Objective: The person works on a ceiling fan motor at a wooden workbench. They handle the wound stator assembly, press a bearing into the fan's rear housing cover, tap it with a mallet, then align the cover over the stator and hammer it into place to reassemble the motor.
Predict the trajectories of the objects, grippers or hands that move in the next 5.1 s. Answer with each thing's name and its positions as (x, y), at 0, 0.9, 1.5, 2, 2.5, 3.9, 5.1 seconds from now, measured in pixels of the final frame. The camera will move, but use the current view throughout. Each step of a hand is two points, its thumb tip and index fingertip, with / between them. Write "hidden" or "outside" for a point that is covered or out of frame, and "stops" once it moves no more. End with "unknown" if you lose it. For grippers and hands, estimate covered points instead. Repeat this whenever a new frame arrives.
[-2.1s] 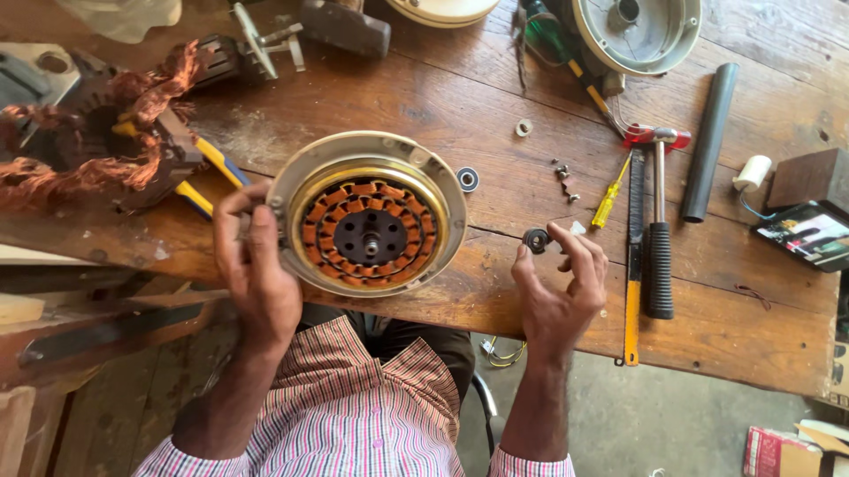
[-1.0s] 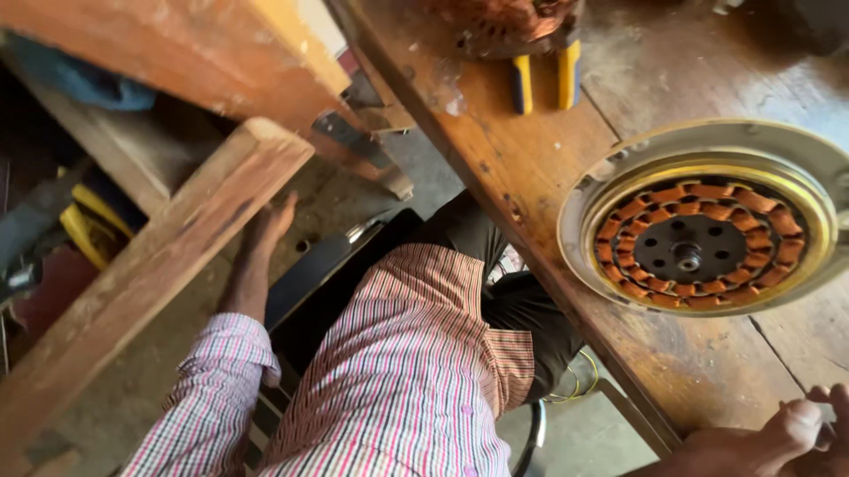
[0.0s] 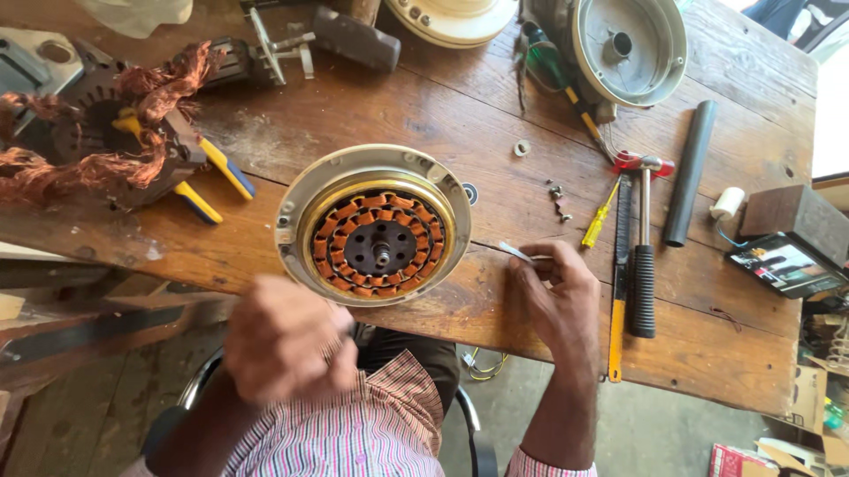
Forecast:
shiny steel ball bearing: (470, 193) (475, 209) (557, 276) (577, 289) (439, 341) hidden hidden
small white plastic tube: (513, 252) (511, 250) (509, 248) (509, 248) (513, 249) (530, 319) hidden
left hand: (341, 336)/(329, 328) (316, 281)/(285, 252) unknown
right hand: (514, 262)/(523, 249) (474, 217)/(487, 215) (567, 268)/(561, 277) (581, 296)/(591, 293) (510, 271)/(530, 257) (528, 332)/(538, 315) (532, 313)/(543, 297)

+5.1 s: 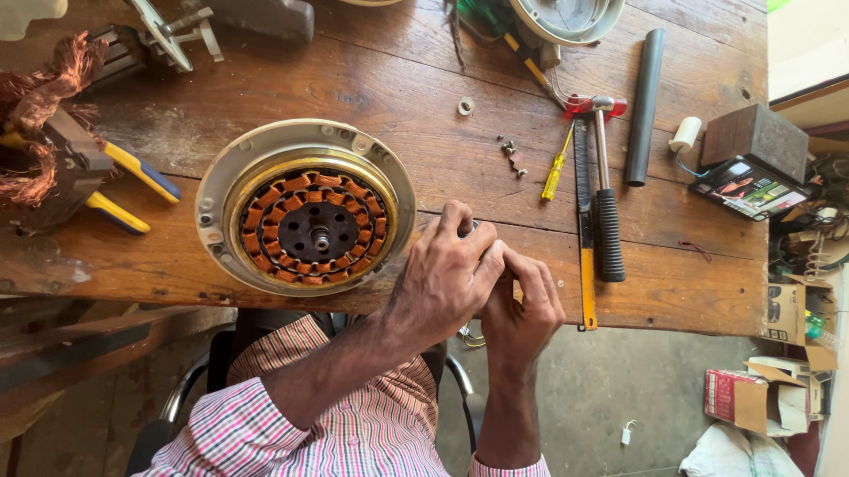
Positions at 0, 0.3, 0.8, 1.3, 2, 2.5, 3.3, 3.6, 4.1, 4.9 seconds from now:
shiny steel ball bearing: hidden hidden hidden (486, 213) hidden hidden hidden (479, 212) (476, 221) (480, 236)
small white plastic tube: hidden hidden hidden (514, 247) (512, 252) (512, 251) (517, 242) (544, 240) (538, 242) (530, 240)
left hand: (500, 250)/(490, 244) (497, 243)/(486, 241) (499, 235)/(492, 240) (508, 253)/(514, 229) (508, 242)/(502, 239) (508, 240)/(503, 243) (507, 234)/(497, 239) (505, 241)/(493, 229) (489, 228)/(488, 207) (485, 247)/(482, 223)
right hand: (499, 264)/(507, 246) (489, 264)/(503, 244) (513, 251)/(513, 237) (512, 257)/(515, 242) (510, 258)/(515, 245) (509, 258)/(516, 245) (515, 247)/(514, 239) (539, 244)/(541, 233) (535, 246)/(538, 232) (526, 248)/(538, 234)

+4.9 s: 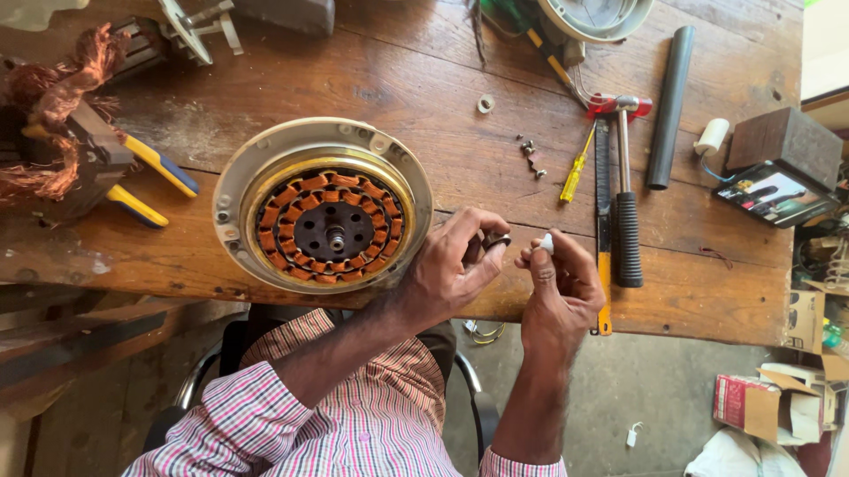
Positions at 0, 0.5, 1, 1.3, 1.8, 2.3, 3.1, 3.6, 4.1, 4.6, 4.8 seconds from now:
shiny steel ball bearing: (496, 240) (500, 260) stops
small white plastic tube: (547, 244) (543, 260) (532, 262) (531, 262) (536, 261) (531, 264) (530, 262) stops
left hand: (501, 251)/(499, 226) (501, 272)/(495, 253) (502, 274)/(492, 258) (503, 274)/(492, 261) (501, 274)/(501, 253) stops
right hand: (543, 253)/(555, 238) (549, 269)/(562, 254) (536, 268)/(555, 261) (536, 267)/(555, 260) (541, 266)/(560, 259) (534, 268)/(553, 261) (535, 267)/(554, 260) stops

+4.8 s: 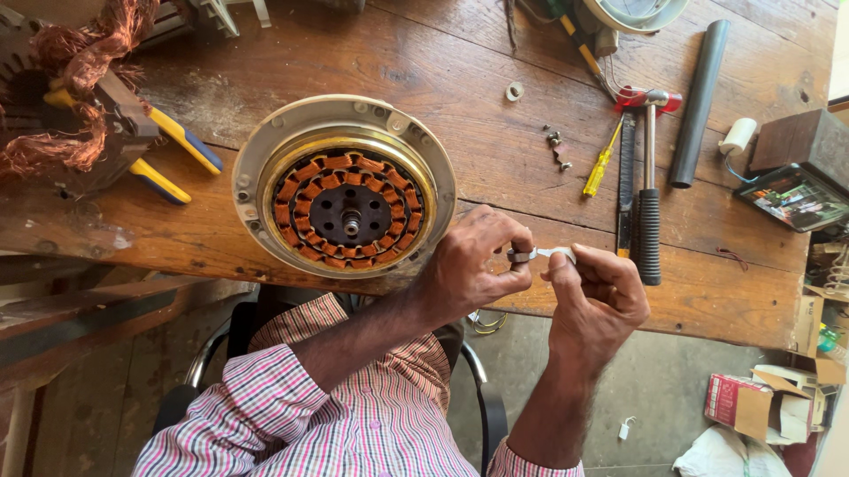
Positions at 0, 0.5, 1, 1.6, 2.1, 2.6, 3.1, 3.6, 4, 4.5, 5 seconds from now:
shiny steel ball bearing: (521, 256) (520, 255) (521, 254) (520, 254) (519, 255) (521, 253) (540, 280) (504, 327) (494, 306) (572, 216) (564, 235)
small white plastic tube: (557, 252) (555, 251) (558, 250) (556, 250) (557, 249) (573, 238) (574, 236) (574, 236) (574, 236) hidden hidden
round grey fan housing cover: (637, 9) (637, 9) (637, 9) (637, 9) (637, 9) (637, 9) (637, 9) outside outside (584, 232) (573, 244)
left hand: (522, 264)/(523, 245) (522, 263)/(523, 243) (521, 263)/(524, 243) (521, 264)/(522, 244) (521, 264)/(520, 244) (522, 264)/(522, 238) (539, 298)/(524, 237) (500, 349)/(481, 274) (496, 336)/(469, 255) (579, 231)/(611, 172) (555, 257)/(602, 177)
right hand: (559, 255)/(579, 251) (560, 255)/(579, 249) (560, 252)/(579, 248) (561, 252)/(578, 247) (561, 252)/(578, 248) (583, 245)/(600, 246) (589, 231)/(604, 221) outside/(661, 14) (727, 4)/outside (584, 294)/(613, 249) (577, 302)/(605, 253)

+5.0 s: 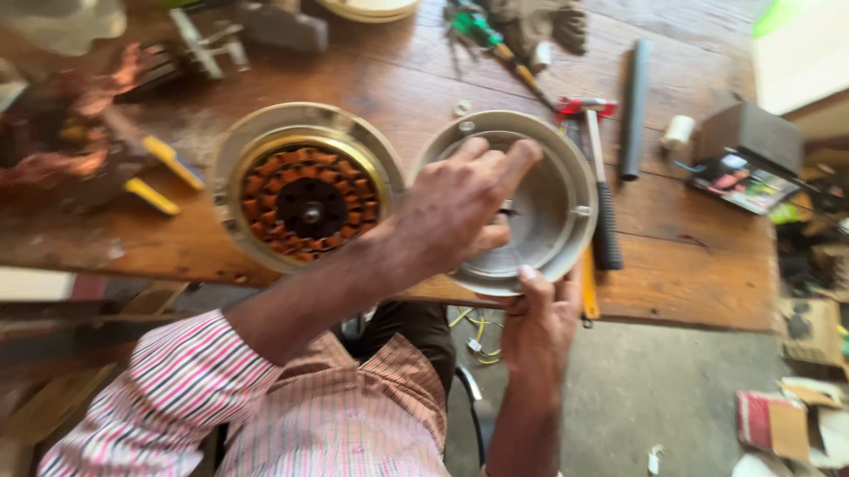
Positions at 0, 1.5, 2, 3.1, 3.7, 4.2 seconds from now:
shiny steel ball bearing: (507, 207) hidden (527, 250) (530, 264) (548, 261) (605, 274)
round grey fan housing cover: (504, 203) (504, 202) (535, 242) (539, 256) (554, 254) (612, 264)
left hand: (506, 232)/(526, 148) (517, 249)/(550, 184) (511, 249)/(487, 186) (512, 273)/(480, 204) (507, 281)/(475, 203) (448, 258)/(461, 256)
right hand: (530, 270)/(552, 227) (530, 274)/(558, 230) (557, 269)/(584, 232) (529, 277)/(594, 240) (550, 272)/(594, 235) (600, 286)/(643, 252)

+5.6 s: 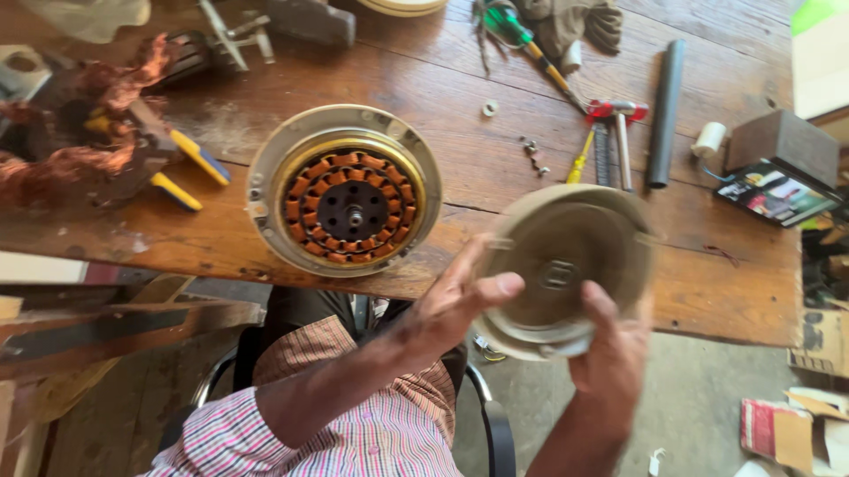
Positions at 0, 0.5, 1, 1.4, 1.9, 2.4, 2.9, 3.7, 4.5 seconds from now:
shiny steel ball bearing: (558, 274) (519, 268) (538, 225) (548, 207) (549, 198) (550, 215) (559, 195) (553, 205) (549, 209)
round grey fan housing cover: (562, 272) (525, 271) (539, 224) (550, 203) (553, 198) (554, 211) (563, 193) (557, 202) (558, 205)
red-tipped mallet with black grip: (625, 166) (626, 181) (724, 253) (671, 291) (589, 293) (608, 276) (704, 279) (651, 282) (591, 291)
left hand: (506, 278)/(514, 237) (468, 251)/(511, 245) (463, 178)/(544, 180) (480, 157)/(561, 160) (482, 157)/(556, 161) (481, 165)/(556, 164) (489, 152)/(563, 155) (490, 160)/(560, 159) (490, 160)/(560, 159)
right hand: (597, 286)/(616, 247) (618, 207)/(640, 200) (682, 308)/(666, 304) (617, 356)/(614, 350) (601, 346)/(604, 354) (609, 338)/(612, 348) (636, 338)/(630, 348) (610, 340)/(614, 347) (597, 346)/(598, 352)

